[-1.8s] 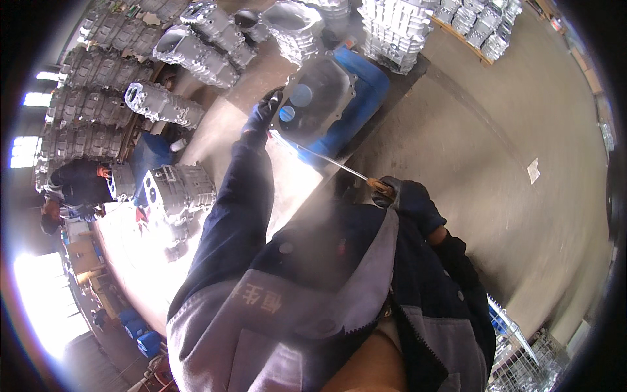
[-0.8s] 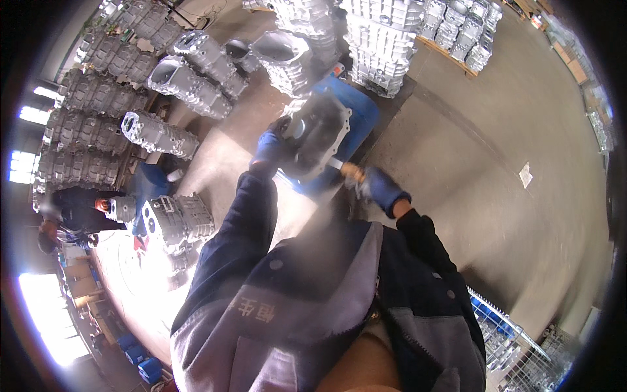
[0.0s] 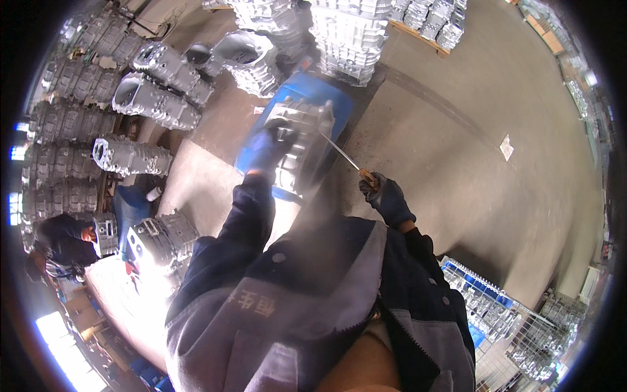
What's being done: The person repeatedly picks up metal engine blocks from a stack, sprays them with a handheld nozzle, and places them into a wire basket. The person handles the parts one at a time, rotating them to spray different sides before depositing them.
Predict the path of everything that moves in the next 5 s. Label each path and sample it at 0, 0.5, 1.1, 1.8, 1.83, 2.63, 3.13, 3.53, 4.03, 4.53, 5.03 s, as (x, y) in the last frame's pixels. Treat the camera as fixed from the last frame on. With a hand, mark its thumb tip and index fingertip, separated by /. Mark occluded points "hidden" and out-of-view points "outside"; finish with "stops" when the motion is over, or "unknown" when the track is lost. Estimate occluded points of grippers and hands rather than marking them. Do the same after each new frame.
air blow gun with orange handle and long nozzle: (365, 175) (393, 214) (416, 174) (421, 142) (421, 141) (339, 146) (311, 202) (320, 245) (297, 272) (353, 246) (398, 180)
aluminum housing with two round holes: (299, 147) (293, 149) (302, 133) (223, 44) (224, 45) (235, 41) stops
aluminum housing with two round holes: hidden hidden hidden (204, 329) (204, 329) (204, 329) (204, 329) (215, 321) (214, 310) (218, 196) (276, 138)
left hand: (296, 138)/(285, 128) (267, 134)/(272, 133) (289, 123)/(286, 121) (234, 23)/(223, 28) (233, 23)/(222, 28) (256, 288)/(247, 294) (220, 318)/(220, 325) (225, 319)/(221, 322) (212, 310)/(211, 315) (229, 196)/(221, 190) (294, 142)/(291, 134)
right hand: (365, 186)/(367, 178) (395, 214)/(389, 216) (427, 181)/(415, 171) (420, 148)/(416, 143) (419, 146)/(414, 141) (337, 160)/(330, 152) (311, 210)/(312, 205) (317, 242)/(316, 243) (299, 281)/(295, 265) (348, 254)/(354, 239) (392, 191)/(393, 186)

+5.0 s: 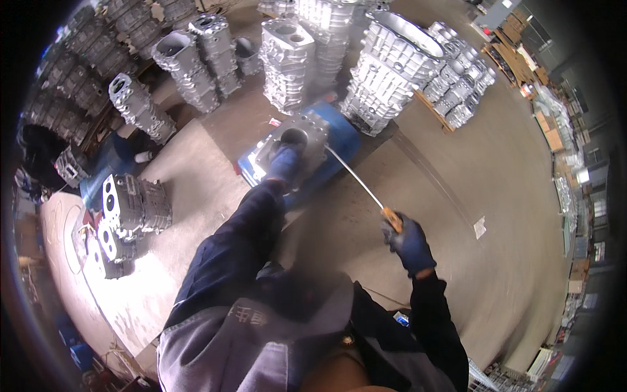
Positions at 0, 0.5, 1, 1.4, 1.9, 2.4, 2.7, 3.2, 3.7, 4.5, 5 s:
air blow gun with orange handle and long nozzle: (390, 217) (338, 197) (364, 224) (363, 216) (335, 244) (343, 249) (343, 245) (337, 250) (352, 243) (333, 244) (339, 240)
aluminum housing with two round holes: (292, 149) (288, 153) (288, 153) (291, 154) (296, 152) (288, 155) (291, 156) (287, 155) (284, 153) (294, 164) (289, 160)
left hand: (307, 158)/(306, 151) (215, 213)/(206, 203) (227, 181)/(223, 171) (261, 151)/(257, 137) (312, 155)/(304, 143) (276, 166)/(286, 150) (309, 170)/(298, 144) (300, 173)/(289, 143) (294, 170)/(289, 150) (286, 181)/(286, 157) (279, 170)/(279, 156)
right hand: (384, 224)/(384, 221) (334, 209)/(341, 209) (356, 238)/(356, 237) (354, 225)/(363, 222) (325, 262)/(330, 247) (335, 261)/(338, 250) (334, 258)/(338, 245) (330, 273)/(335, 252) (340, 258)/(343, 239) (330, 254)/(329, 246) (334, 238)/(326, 242)

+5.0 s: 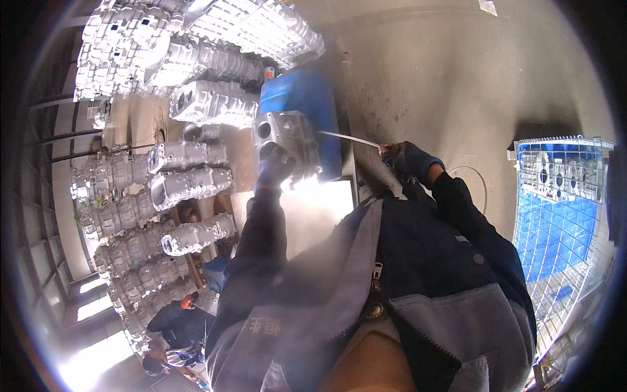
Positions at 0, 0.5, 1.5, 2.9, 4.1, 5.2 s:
air blow gun with orange handle and long nozzle: (386, 149) (379, 157) (374, 146) (365, 136) (380, 142) (393, 175)
left hand: (292, 160)/(282, 152) (295, 157)/(282, 152) (292, 159)/(281, 152) (293, 160)/(283, 158) (266, 129)/(271, 130) (284, 158)/(280, 156)
right hand: (379, 153)/(381, 160) (381, 162)/(379, 164) (380, 153)/(378, 153) (363, 144)/(366, 146) (385, 161)/(382, 152) (401, 184)/(394, 176)

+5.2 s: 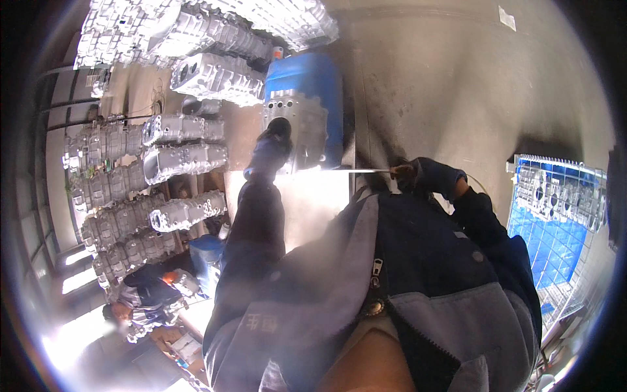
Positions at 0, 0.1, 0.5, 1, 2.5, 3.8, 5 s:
air blow gun with orange handle and long nozzle: (397, 171) (398, 154) (390, 141) (401, 140) (396, 140) (394, 117) (422, 120)
aluminum housing with two round holes: (296, 131) (296, 128) (291, 127) (286, 117) (287, 121) (288, 121) (303, 115)
left hand: (284, 141)/(281, 138) (284, 140)/(280, 136) (283, 130)/(281, 127) (297, 123)/(298, 119) (296, 132)/(295, 124) (312, 113)/(311, 108) (276, 120)/(279, 113)
right hand: (404, 182)/(397, 173) (400, 172)/(394, 164) (394, 149)/(392, 141) (402, 155)/(400, 145) (400, 149)/(401, 142) (391, 134)/(391, 129) (427, 138)/(417, 124)

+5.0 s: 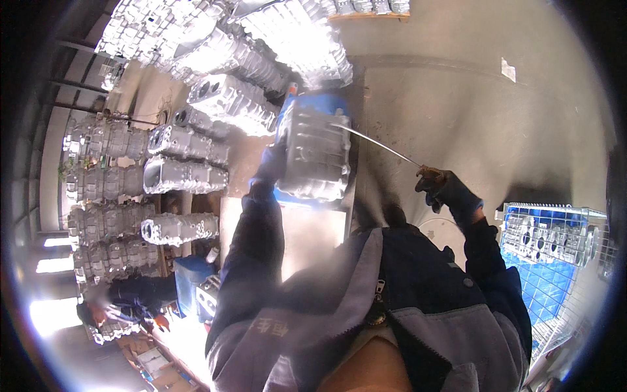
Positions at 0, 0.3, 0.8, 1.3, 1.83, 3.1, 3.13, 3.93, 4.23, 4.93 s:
air blow gun with orange handle and long nozzle: (424, 171) (362, 192) (343, 180) (369, 193) (396, 207) (359, 171) (353, 169) (357, 154) (368, 146) (330, 144)
aluminum housing with two round holes: (312, 154) (290, 160) (292, 161) hidden hidden (284, 166) (284, 166) (288, 162) (286, 162) (274, 165)
left hand: (286, 154)/(290, 148) (292, 160)/(294, 153) (385, 161)/(391, 154) (433, 166)/(441, 162) (446, 178)/(454, 175) (278, 182)/(283, 172) (275, 186)/(280, 176) (281, 171)/(267, 159) (272, 175)/(260, 160) (251, 171)/(254, 165)
right hand: (428, 186)/(419, 173) (405, 187)/(403, 176) (388, 183)/(387, 174) (391, 180)/(391, 172) (399, 185)/(401, 177) (350, 174)/(347, 171) (347, 177)/(344, 174) (357, 159)/(368, 165) (370, 157)/(380, 150) (327, 156)/(344, 149)

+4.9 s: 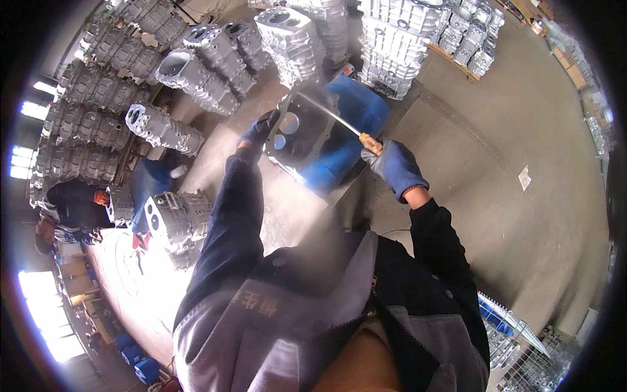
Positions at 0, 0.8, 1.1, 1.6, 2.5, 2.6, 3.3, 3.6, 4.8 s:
air blow gun with orange handle and long nozzle: (369, 142) (365, 173) (339, 156) (367, 172) (399, 159) (394, 183) (428, 161) (422, 175) (369, 158)
aluminum housing with two round holes: (301, 125) (302, 127) (302, 123) (311, 128) (317, 129) (316, 128) (278, 100) (260, 24) (277, 9)
left hand: (278, 118)/(281, 114) (280, 115)/(285, 113) (278, 116)/(282, 113) (302, 124)/(295, 112) (323, 130)/(300, 111) (320, 132)/(301, 116) (262, 116)/(256, 109) (245, 53)/(244, 53) (266, 285)/(269, 285)
right hand: (360, 151)/(376, 154) (364, 183)/(369, 182) (335, 155)/(341, 159) (365, 176)/(368, 182) (394, 167)/(395, 172) (394, 183)/(393, 188) (425, 167)/(419, 165) (419, 180)/(415, 175) (367, 166)/(363, 164)

